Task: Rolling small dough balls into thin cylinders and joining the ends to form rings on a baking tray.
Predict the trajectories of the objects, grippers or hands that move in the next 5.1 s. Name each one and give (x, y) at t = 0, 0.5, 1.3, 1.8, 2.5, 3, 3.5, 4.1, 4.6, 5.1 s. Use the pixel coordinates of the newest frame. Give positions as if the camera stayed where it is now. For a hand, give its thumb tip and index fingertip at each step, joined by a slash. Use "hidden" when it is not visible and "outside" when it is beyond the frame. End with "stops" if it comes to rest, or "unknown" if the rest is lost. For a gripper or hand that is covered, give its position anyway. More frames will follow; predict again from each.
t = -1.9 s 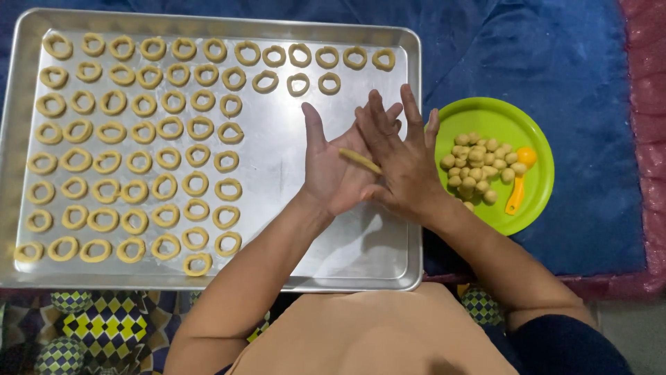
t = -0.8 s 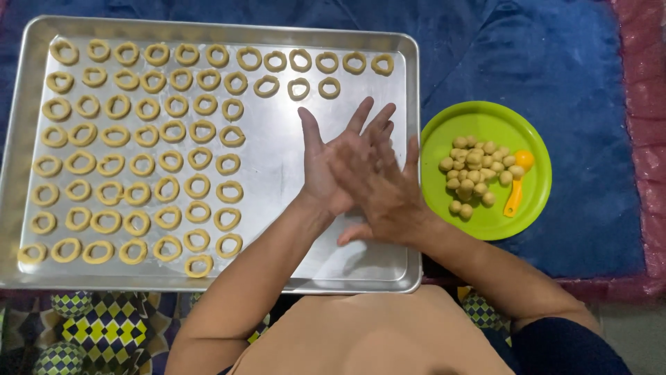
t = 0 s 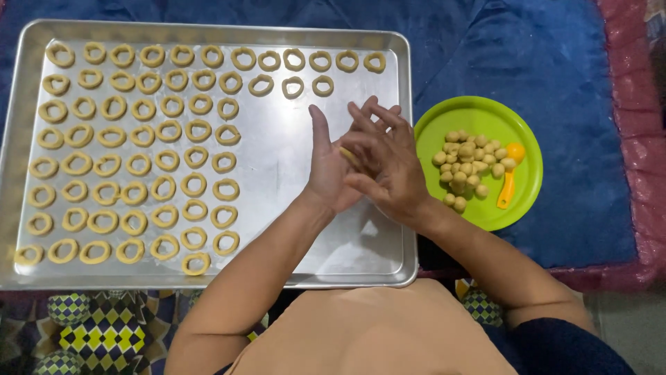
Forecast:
yellow dough piece: (351, 157) (368, 120) (344, 89) (345, 89) (344, 76) (337, 88) stops
yellow dough piece: (439, 158) (439, 158) hidden hidden hidden hidden (335, 139) (328, 150) (322, 158) (330, 173)
left hand: (301, 110)/(378, 96) (367, 110)/(374, 111) (339, 77)/(329, 81) (328, 67)/(326, 66) (337, 64)/(334, 60) (325, 32)/(320, 28) (290, 90)/(343, 78) (269, 112)/(328, 86) (271, 118)/(333, 88) (271, 118)/(348, 97)
right hand: (343, 181)/(336, 136) (385, 116)/(374, 103) (359, 81)/(352, 82) (363, 69)/(363, 70) (349, 62)/(347, 48) (428, 153)/(429, 154) (328, 199)/(336, 125) (323, 229)/(327, 145) (325, 243)/(323, 161) (368, 202)/(339, 145)

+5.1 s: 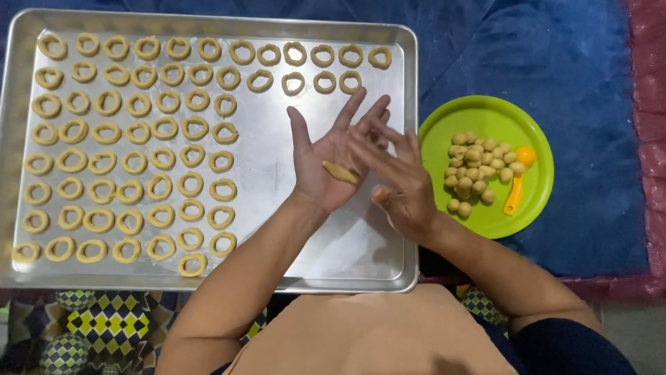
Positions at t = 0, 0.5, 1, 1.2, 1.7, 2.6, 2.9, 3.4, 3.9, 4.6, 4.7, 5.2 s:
yellow dough piece: (340, 172) (347, 168) (353, 165) hidden hidden (342, 161) (354, 166) (348, 162) (342, 159) (383, 138) (382, 130) (376, 82)
left hand: (277, 110)/(359, 88) (277, 115)/(354, 89) (288, 112)/(375, 93) (288, 114)/(361, 96) (289, 118)/(371, 100) (291, 117)/(369, 99) (291, 112)/(373, 95) (289, 112)/(368, 93) (289, 110)/(369, 93) (364, 96)/(395, 95) (379, 100)/(386, 102) (368, 48)/(367, 53)
right hand: (380, 203)/(349, 140) (338, 241)/(328, 154) (348, 230)/(343, 138) (337, 252)/(324, 170) (340, 251)/(329, 165) (340, 232)/(337, 142) (354, 209)/(352, 119) (340, 260)/(325, 175) (339, 225)/(338, 132) (378, 107)/(380, 99) (395, 97)/(383, 74) (399, 92)/(391, 80)

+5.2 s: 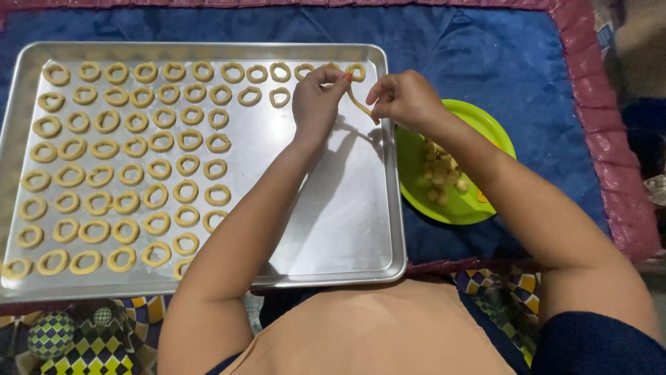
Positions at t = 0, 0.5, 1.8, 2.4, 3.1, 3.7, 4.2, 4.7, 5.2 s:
left hand: (349, 78)/(349, 83) (345, 88)/(340, 88) (348, 83)/(349, 78) (349, 87)/(348, 80) (329, 78)/(340, 79) (260, 126)/(317, 102) (250, 129)/(309, 98) (259, 129)/(326, 102) (268, 135)/(332, 107)
right hand: (379, 115)/(371, 105) (375, 72)/(364, 73) (361, 77)/(364, 75) (432, 121)/(432, 114) (412, 131)/(420, 119) (320, 243)/(309, 157) (325, 262)/(306, 182) (323, 232)/(317, 156) (325, 266)/(311, 189)

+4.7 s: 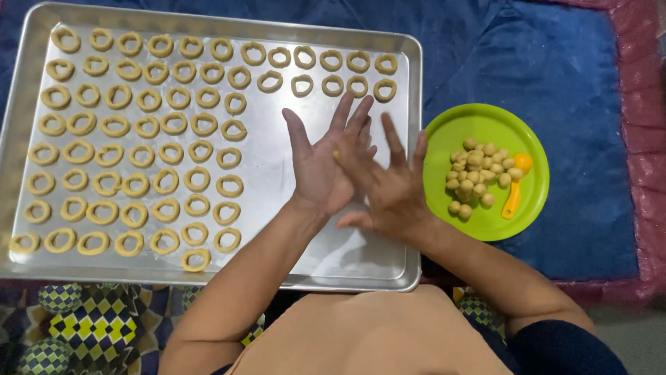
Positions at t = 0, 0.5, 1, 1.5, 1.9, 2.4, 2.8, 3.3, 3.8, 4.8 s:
yellow dough piece: (337, 155) (327, 175) (358, 165) (350, 169) (344, 171) (337, 175) (338, 170) (338, 163) (312, 126) (244, 30)
left hand: (274, 115)/(349, 87) (282, 119)/(355, 93) (284, 116)/(376, 94) (285, 118)/(364, 98) (290, 117)/(364, 100) (293, 119)/(370, 106) (296, 121)/(366, 107) (295, 116)/(372, 102) (291, 116)/(366, 100) (248, 35)/(262, 24)
right hand: (335, 231)/(335, 147) (334, 265)/(326, 183) (362, 203)/(360, 120) (335, 255)/(325, 173) (341, 257)/(326, 176) (341, 244)/(334, 157) (331, 257)/(321, 175) (335, 238)/(336, 147) (333, 233)/(329, 145) (270, 69)/(267, 47)

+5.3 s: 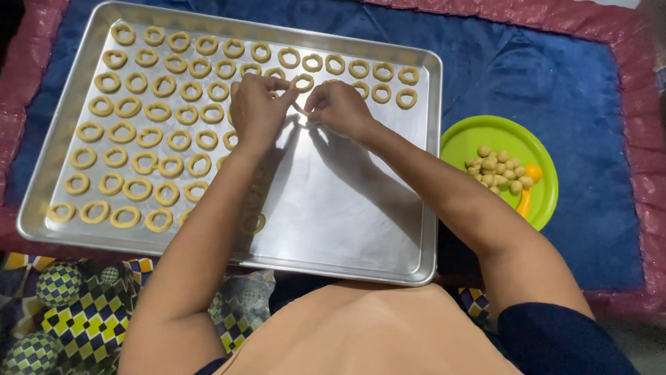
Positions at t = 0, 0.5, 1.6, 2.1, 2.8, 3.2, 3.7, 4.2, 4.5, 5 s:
yellow dough piece: (484, 151) (484, 151) (484, 151) hidden hidden (379, 153) (377, 153) (379, 155) stops
left hand: (297, 91)/(287, 91) (287, 101)/(282, 102) (294, 103)/(287, 101) (295, 105)/(286, 94) (357, 91)/(416, 89) (328, 107)/(392, 93) (325, 111)/(383, 100) (323, 114)/(384, 99) (322, 113)/(391, 98) (326, 113)/(399, 101)
right hand: (313, 122)/(308, 114) (320, 102)/(322, 105) (304, 107)/(301, 92) (479, 151)/(484, 146) (383, 157)/(377, 144) (374, 215)/(379, 140) (368, 206)/(376, 141) (356, 229)/(362, 154) (365, 244)/(362, 165) (380, 199)/(387, 130)

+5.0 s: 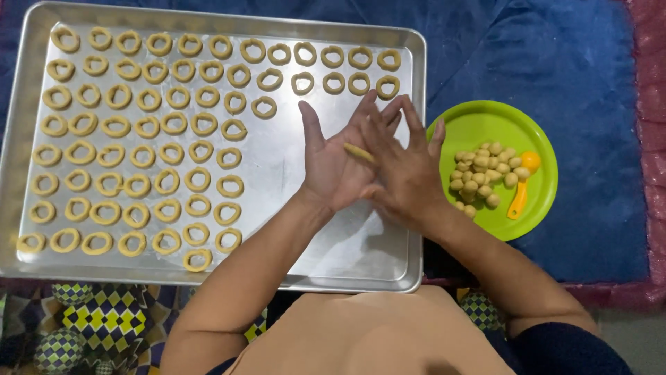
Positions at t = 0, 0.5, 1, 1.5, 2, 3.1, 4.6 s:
yellow dough piece: (360, 154) (346, 158) (347, 155) (353, 163) (359, 171) (349, 146) (303, 110)
left hand: (291, 107)/(376, 87) (293, 109)/(375, 87) (297, 106)/(380, 90) (304, 107)/(380, 96) (304, 105)/(389, 94) (301, 94)/(381, 82) (282, 91)/(280, 90)
right hand: (356, 203)/(363, 121) (344, 249)/(337, 165) (346, 223)/(345, 140) (346, 259)/(330, 177) (361, 212)/(357, 119) (340, 163)/(341, 133) (310, 100)/(328, 96)

